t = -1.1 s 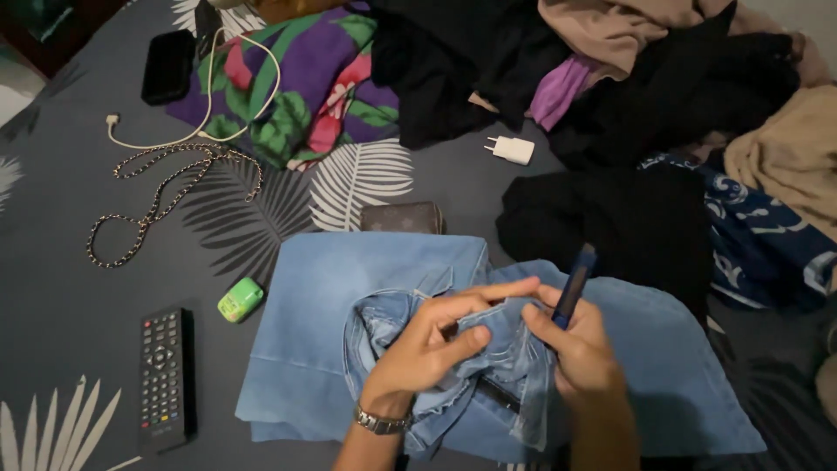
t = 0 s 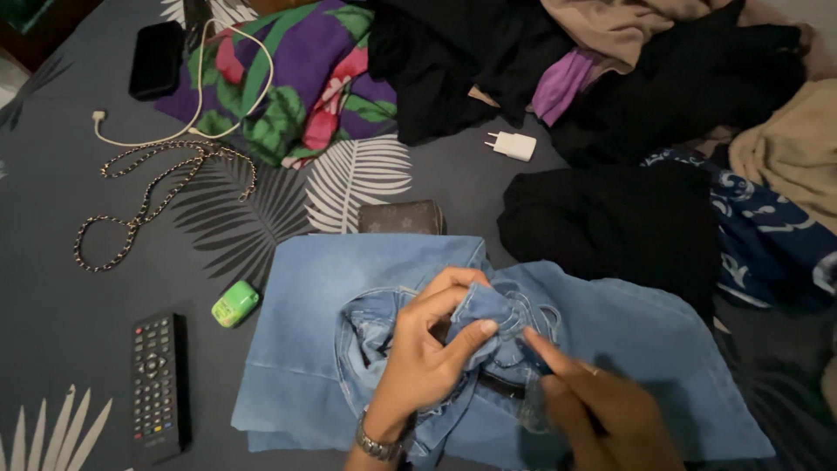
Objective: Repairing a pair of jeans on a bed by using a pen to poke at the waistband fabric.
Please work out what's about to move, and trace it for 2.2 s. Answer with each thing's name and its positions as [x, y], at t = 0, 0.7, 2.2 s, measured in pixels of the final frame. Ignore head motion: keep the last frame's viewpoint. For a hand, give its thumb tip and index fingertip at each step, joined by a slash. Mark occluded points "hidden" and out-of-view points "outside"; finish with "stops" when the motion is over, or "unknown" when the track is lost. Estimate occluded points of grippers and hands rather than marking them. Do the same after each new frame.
blue pen-like tool: [539, 362] [521, 364] [508, 346]
left hand: [495, 328]/[496, 314] [492, 320]/[493, 308] [472, 303]/[479, 304]
right hand: [549, 385]/[538, 342] [513, 378]/[517, 314] [509, 365]/[502, 311]

